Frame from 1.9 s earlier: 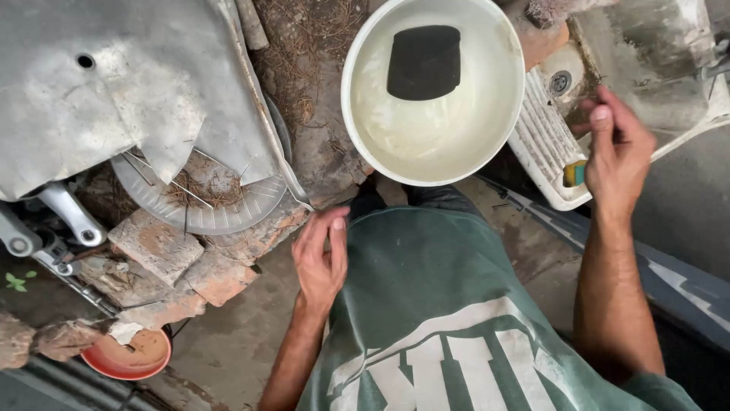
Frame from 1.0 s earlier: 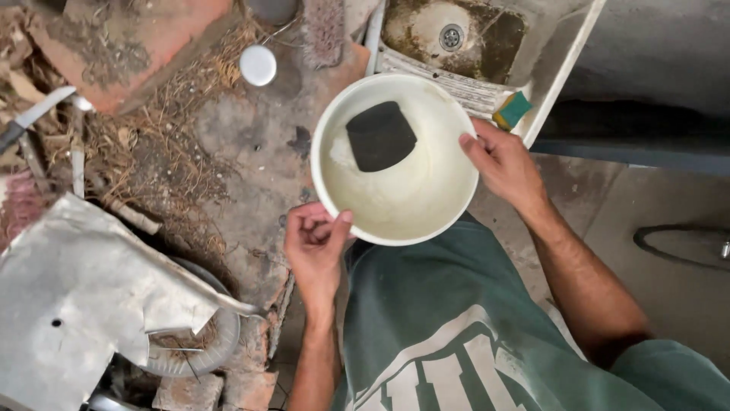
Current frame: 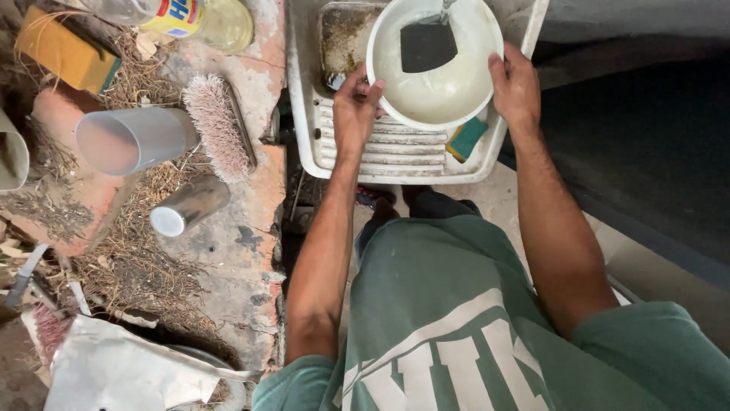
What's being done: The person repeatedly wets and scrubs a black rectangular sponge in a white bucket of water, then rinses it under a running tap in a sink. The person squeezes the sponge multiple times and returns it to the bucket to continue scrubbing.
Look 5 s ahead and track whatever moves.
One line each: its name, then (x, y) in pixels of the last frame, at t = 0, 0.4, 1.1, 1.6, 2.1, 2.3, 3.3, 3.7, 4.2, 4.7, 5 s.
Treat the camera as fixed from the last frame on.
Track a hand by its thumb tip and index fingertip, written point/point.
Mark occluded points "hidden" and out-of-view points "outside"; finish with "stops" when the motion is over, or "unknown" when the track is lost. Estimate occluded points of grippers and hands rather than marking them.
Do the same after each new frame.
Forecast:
white plastic bucket: (435, 62) (437, 61) (428, 69) (424, 60) (401, 82) (409, 112) (217, 339) (207, 364) (203, 365) (201, 376) (202, 377)
black foam sponge: (428, 47) (431, 45) (423, 55) (410, 48) (389, 66) (391, 92) (206, 315) (210, 316) (212, 318) (214, 325) (228, 296)
left hand: (381, 84)/(366, 65) (383, 84)/(368, 65) (374, 103)/(358, 82) (332, 153)/(328, 141) (336, 202)/(331, 191) (323, 232)/(322, 213) (232, 384)/(233, 370) (232, 384)/(234, 372) (237, 379)/(229, 369) (232, 385)/(220, 379) (233, 384)/(219, 378)
right hand: (493, 55)/(488, 49) (496, 55)/(491, 45) (491, 66)/(482, 55) (484, 64)/(480, 51) (459, 91)/(456, 74) (478, 123)/(477, 96) (242, 295)/(225, 271) (252, 311)/(181, 319) (208, 316)/(186, 305) (239, 339)/(203, 320) (252, 302)/(216, 299)

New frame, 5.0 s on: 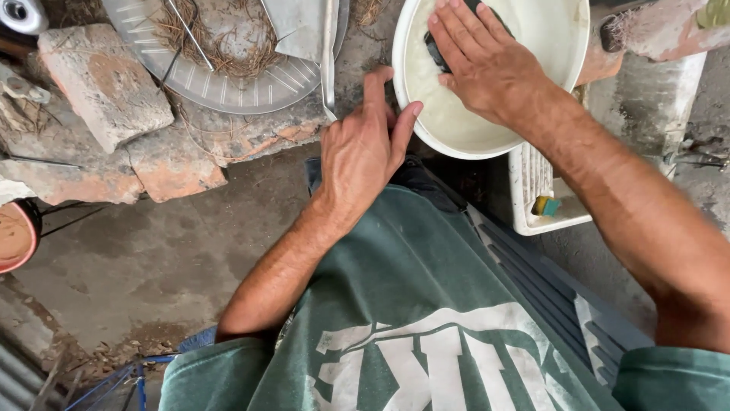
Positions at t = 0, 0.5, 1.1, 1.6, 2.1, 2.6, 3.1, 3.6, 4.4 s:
black foam sponge: (449, 41) (450, 48) (447, 58) (448, 57) (450, 65) (455, 62) (504, 43) (515, 51) (477, 56)
right hand: (440, 78)/(432, 21) (442, 80)/(438, 22) (440, 59)/(475, 62) (431, 83)/(436, 21) (442, 94)/(437, 37) (459, 77)/(448, 23) (481, 19)/(486, 18) (499, 7)/(531, 47) (451, 95)/(484, 5)

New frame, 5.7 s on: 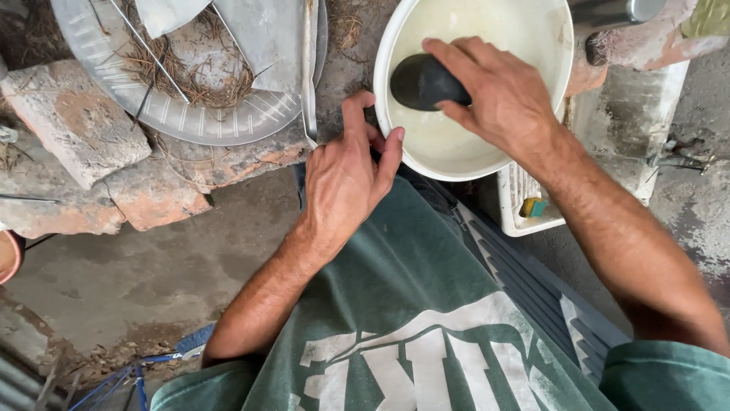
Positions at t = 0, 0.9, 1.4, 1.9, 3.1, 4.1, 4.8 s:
black foam sponge: (430, 82) (436, 59) (489, 60) (497, 52) (501, 42) (438, 73) (472, 56)
right hand: (442, 109)/(431, 41) (451, 81)/(441, 36) (489, 66)/(492, 48) (479, 60)/(476, 9) (483, 47)/outside (438, 109)/(426, 59) (465, 50)/(475, 0)

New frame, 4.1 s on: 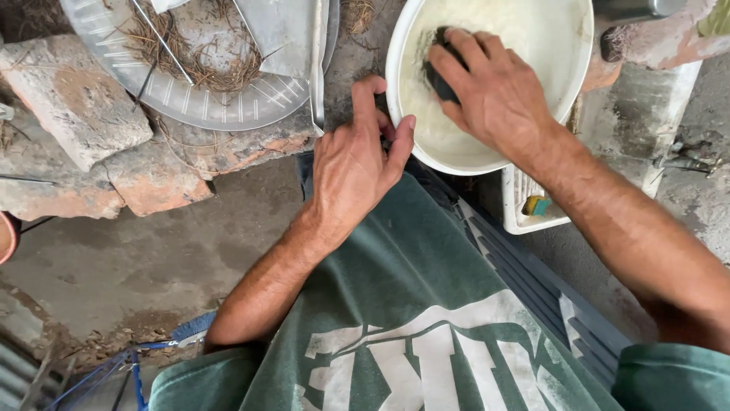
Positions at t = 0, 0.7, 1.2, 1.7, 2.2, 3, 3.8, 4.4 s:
white plastic bucket: (489, 75) (491, 72) (491, 74) (489, 74) (489, 75) (489, 73) (495, 70) (500, 63)
black foam sponge: (446, 66) (483, 49) (512, 65) (534, 47) (545, 48) (483, 50) (484, 60) (484, 60)
left hand: (410, 122)/(385, 91) (411, 121)/(385, 90) (410, 122)/(384, 89) (410, 121)/(382, 91) (409, 122)/(383, 91) (409, 118)/(380, 82) (412, 117)/(383, 72) (429, 97)/(388, 38)
right hand: (445, 103)/(435, 51) (475, 43)/outside (504, 49)/(506, 38) (515, 10)/(502, 39) (518, 15)/(540, 55) (463, 69)/outside (550, 28)/(563, 3) (608, 92)/(610, 63)

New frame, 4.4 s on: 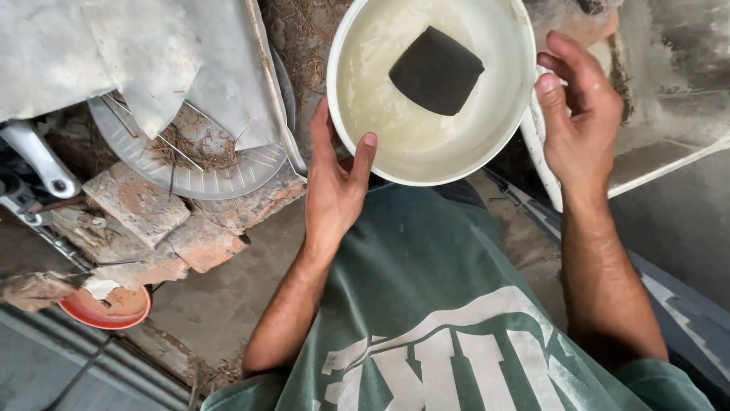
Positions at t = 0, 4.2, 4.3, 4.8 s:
white plastic bucket: (431, 82) (439, 67) stops
black foam sponge: (436, 71) (440, 55) (439, 56) (414, 50)
left hand: (369, 136)/(329, 94) (428, 48)/(417, 35) (431, 46)/(416, 27) (427, 101)/(442, 70)

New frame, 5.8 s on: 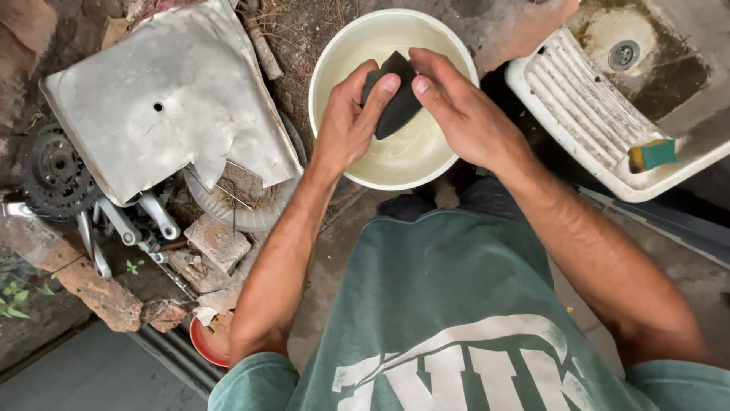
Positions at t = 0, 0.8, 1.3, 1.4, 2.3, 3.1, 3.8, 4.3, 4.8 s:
black foam sponge: (394, 97) (383, 91) (383, 76) (403, 75) (702, 52) (688, 18) (674, 39) (694, 33) (718, 42)
left hand: (396, 81)/(386, 101) (355, 64)/(369, 94) (370, 67)/(380, 72) (386, 63)/(395, 73) (708, 30)/(699, 37) outside outside outside outside/(726, 22)
right hand: (419, 80)/(411, 51) (375, 49)/(400, 79) (387, 51)/(375, 32) (412, 48)/(405, 32) outside/(721, 37) outside outside/(700, 8) outside/(714, 23) outside

